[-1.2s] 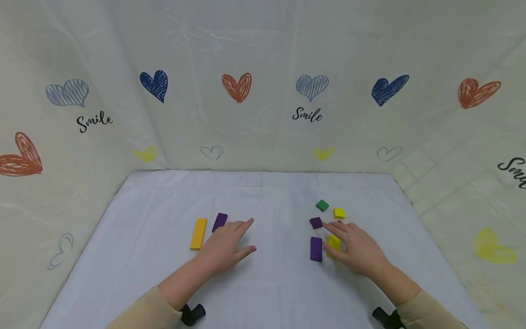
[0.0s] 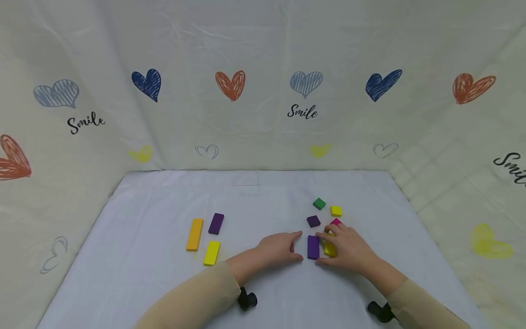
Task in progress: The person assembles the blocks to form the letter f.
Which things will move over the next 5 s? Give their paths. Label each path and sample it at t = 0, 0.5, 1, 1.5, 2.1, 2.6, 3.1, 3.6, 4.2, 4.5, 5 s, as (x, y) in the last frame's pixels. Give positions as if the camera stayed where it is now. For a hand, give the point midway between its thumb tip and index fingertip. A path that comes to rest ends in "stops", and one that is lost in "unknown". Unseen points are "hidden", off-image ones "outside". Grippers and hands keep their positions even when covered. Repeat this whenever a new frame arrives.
purple rectangular block: (313, 247) (312, 247) (308, 245) (290, 242) (269, 249) (265, 257) stops
left hand: (310, 248) (313, 249) (310, 246) (294, 245) (273, 251) (268, 258) (268, 258) (269, 258) (269, 258) (268, 257) (241, 246)
right hand: (324, 250) (323, 251) (320, 249) (301, 247) (280, 252) (275, 260) stops

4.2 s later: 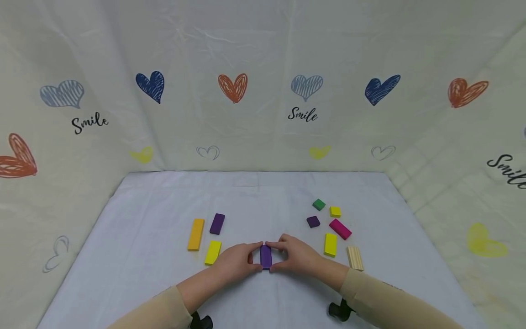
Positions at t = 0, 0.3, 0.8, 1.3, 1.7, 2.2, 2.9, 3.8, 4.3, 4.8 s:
yellow rectangular block: (213, 252) (213, 252) (213, 252) (213, 252) (213, 252) (214, 253) (218, 255) (238, 234) (260, 233) (263, 235)
left hand: (270, 258) (268, 257) (242, 246) (221, 250) (221, 251) (222, 252) (224, 251) (244, 230) (265, 230) (269, 233)

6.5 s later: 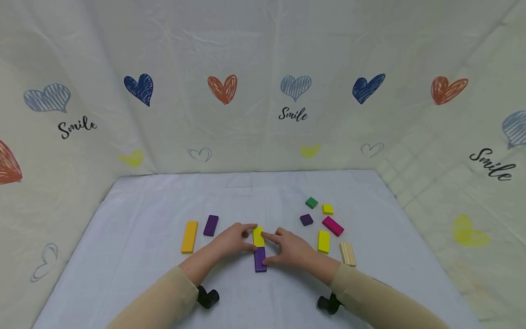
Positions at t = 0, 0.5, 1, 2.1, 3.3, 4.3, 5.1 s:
left hand: (265, 239) (265, 242) (265, 244) (241, 232) (196, 230) (199, 232) (191, 224)

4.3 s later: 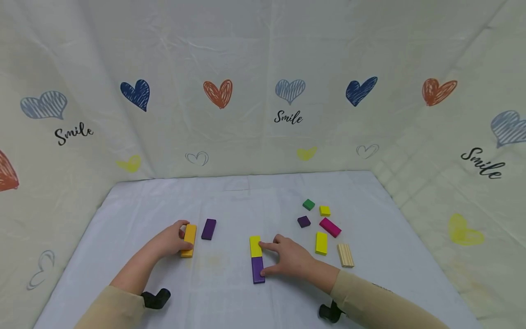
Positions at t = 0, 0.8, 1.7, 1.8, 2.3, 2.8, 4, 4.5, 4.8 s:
long orange block: (188, 240) (184, 234) (224, 218) (230, 218) (245, 217) (254, 219) stops
left hand: (196, 236) (189, 227) (230, 211) (236, 210) (251, 210) (259, 212) (260, 217) stops

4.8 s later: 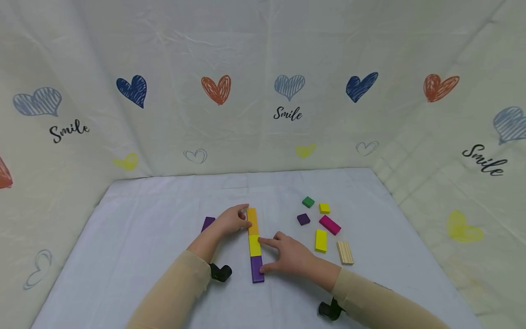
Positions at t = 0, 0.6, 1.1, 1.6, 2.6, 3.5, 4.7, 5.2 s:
dark purple rectangular block: (207, 223) (207, 223) (207, 223) (207, 223) (208, 226) (211, 223) (236, 215) (237, 214)
left hand: (257, 215) (258, 216) (257, 216) (248, 216) (216, 223) (217, 223) (242, 215) (245, 213)

